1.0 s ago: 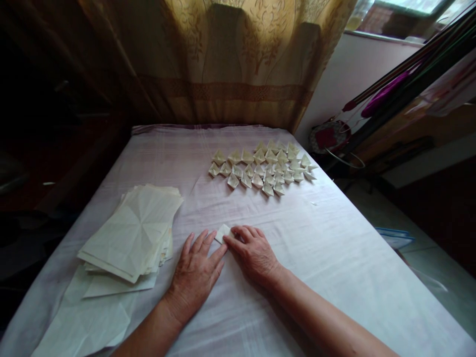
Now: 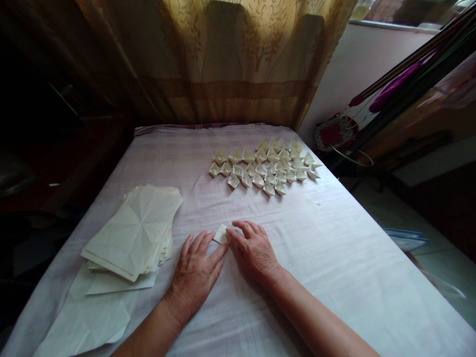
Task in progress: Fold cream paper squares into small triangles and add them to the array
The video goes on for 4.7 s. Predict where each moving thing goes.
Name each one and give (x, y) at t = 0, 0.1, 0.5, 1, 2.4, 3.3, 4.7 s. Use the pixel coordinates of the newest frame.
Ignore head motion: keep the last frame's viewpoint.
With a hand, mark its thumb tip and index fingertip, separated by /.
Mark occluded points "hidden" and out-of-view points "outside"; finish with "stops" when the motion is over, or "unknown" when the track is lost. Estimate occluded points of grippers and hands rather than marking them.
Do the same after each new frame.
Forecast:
left hand: (222, 259)/(227, 244) (222, 259)/(227, 244) (222, 259)/(228, 244) (220, 258)/(228, 245) (217, 247)/(225, 241) (222, 238)/(221, 240) (214, 232)/(212, 236)
right hand: (233, 240)/(226, 230) (228, 243)/(221, 235) (226, 237)/(220, 228) (226, 237)/(219, 227) (233, 240)/(225, 236) (233, 235)/(230, 237) (231, 228)/(234, 234)

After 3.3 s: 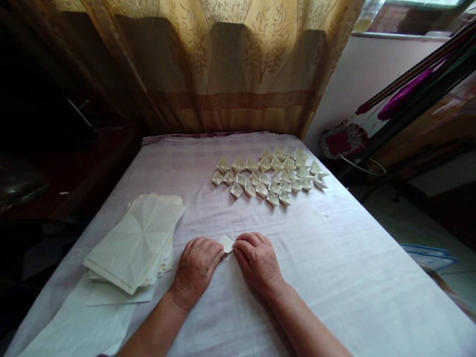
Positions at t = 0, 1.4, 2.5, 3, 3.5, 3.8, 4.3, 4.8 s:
left hand: (223, 251)/(222, 252) (216, 244)/(214, 248) (214, 247)/(224, 237) (212, 247)/(224, 235) (213, 247)/(224, 236) (213, 246)/(224, 236) (214, 246)/(223, 235) (212, 245)/(220, 239)
right hand: (235, 248)/(232, 249) (234, 239)/(237, 246) (234, 240)/(234, 242) (234, 238)/(234, 239) (237, 239)/(236, 242) (237, 239)/(236, 241) (229, 241)/(228, 234) (233, 240)/(230, 238)

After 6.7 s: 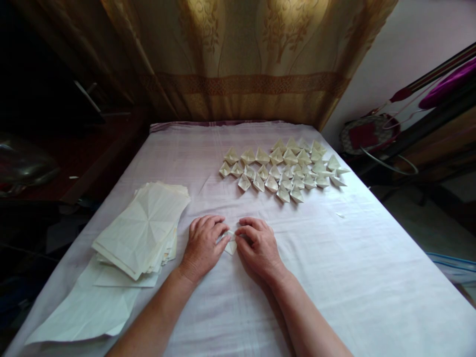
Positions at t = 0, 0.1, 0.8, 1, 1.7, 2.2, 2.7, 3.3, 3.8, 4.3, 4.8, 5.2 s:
small folded cream paper: (231, 243) (231, 241) (234, 231) (232, 234) (231, 233) (224, 243) (226, 240) (225, 239) (227, 240) (225, 238) (222, 239) (221, 237)
left hand: (227, 235)/(229, 231) (225, 235)/(226, 232) (232, 236)/(225, 226) (229, 236)/(222, 224) (220, 233)/(224, 227) (214, 247)/(218, 248) (219, 240)/(216, 245) (218, 238)/(215, 241) (218, 238)/(215, 241) (216, 238)/(215, 241) stops
right hand: (240, 236)/(235, 235) (242, 235)/(237, 229) (238, 234)/(240, 215) (242, 230)/(240, 219) (240, 237)/(233, 239) (232, 249)/(226, 247) (233, 240)/(234, 248) (234, 240)/(236, 245) (238, 239)/(236, 243) (234, 241)/(234, 242) (229, 239)/(231, 238) (229, 231)/(229, 232)

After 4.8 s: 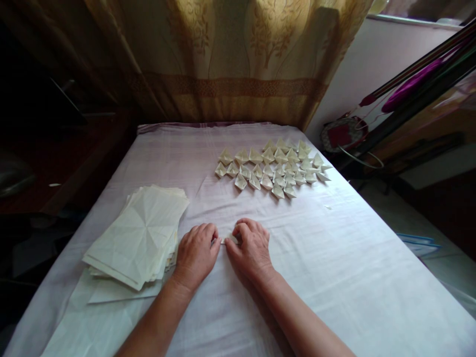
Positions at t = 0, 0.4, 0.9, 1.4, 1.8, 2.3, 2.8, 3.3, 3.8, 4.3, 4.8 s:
small folded cream paper: (225, 239) (223, 237) (225, 237) (223, 238) (225, 238) (229, 238) (231, 235) (227, 224) (224, 216) (224, 218) (227, 222)
left hand: (216, 238)/(216, 240) (215, 237)/(216, 241) (217, 237)/(216, 240) (214, 238)/(216, 241) (213, 239)/(216, 240) (217, 241)/(224, 238) (220, 239)/(225, 238) (225, 230)/(229, 228) (223, 221)/(222, 214) (222, 224)/(225, 215) (220, 223)/(227, 215)
right hand: (231, 238)/(233, 237) (230, 230)/(231, 231) (234, 226)/(231, 227) (228, 232)/(229, 228) (232, 229)/(230, 228) (238, 240)/(235, 234) (241, 240)/(237, 235) (232, 228)/(225, 221) (229, 224)/(220, 213) (230, 224)/(221, 215) (235, 222)/(224, 215)

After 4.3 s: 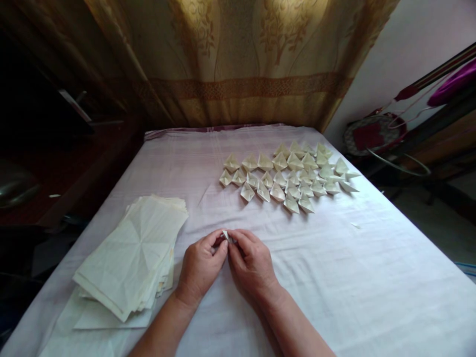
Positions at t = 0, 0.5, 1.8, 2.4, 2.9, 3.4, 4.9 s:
small folded cream paper: (225, 235) (229, 239) (226, 241) (226, 241) (222, 242) (225, 242) (222, 246)
left hand: (223, 241)/(228, 230) (221, 241)/(230, 230) (220, 243)/(225, 233) (223, 240)/(224, 236) (217, 242)/(221, 237) (217, 243)/(221, 241) (216, 241)/(218, 246)
right hand: (233, 242)/(222, 232) (238, 241)/(226, 232) (240, 246)/(225, 239) (234, 245)/(223, 246) (230, 245)/(220, 245) (236, 243)/(225, 240) (227, 254)/(220, 242)

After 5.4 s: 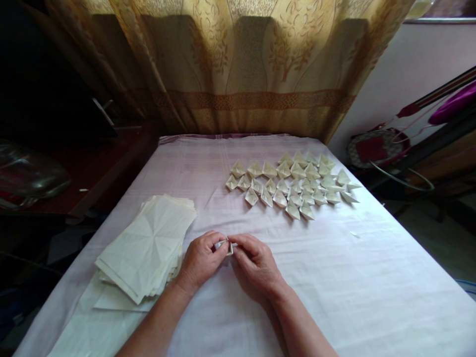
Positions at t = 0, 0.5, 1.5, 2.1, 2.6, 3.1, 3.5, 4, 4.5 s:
small folded cream paper: (228, 247) (229, 250) (232, 241) (233, 240) (234, 239) (234, 239) (235, 244) (236, 247) (233, 251)
left hand: (225, 241)/(227, 249) (230, 247)/(231, 255) (235, 245)/(233, 242) (234, 242)/(231, 242) (231, 241)/(232, 241) (226, 239)/(231, 240) (225, 256)/(235, 253) (218, 263)/(234, 250) (219, 266)/(235, 254)
right hand: (237, 248)/(226, 240) (234, 249)/(230, 248) (237, 244)/(235, 248) (238, 244)/(233, 244) (238, 242)/(233, 244) (243, 240)/(239, 239) (247, 240)/(241, 238) (244, 246)/(239, 249) (243, 251)/(231, 242)

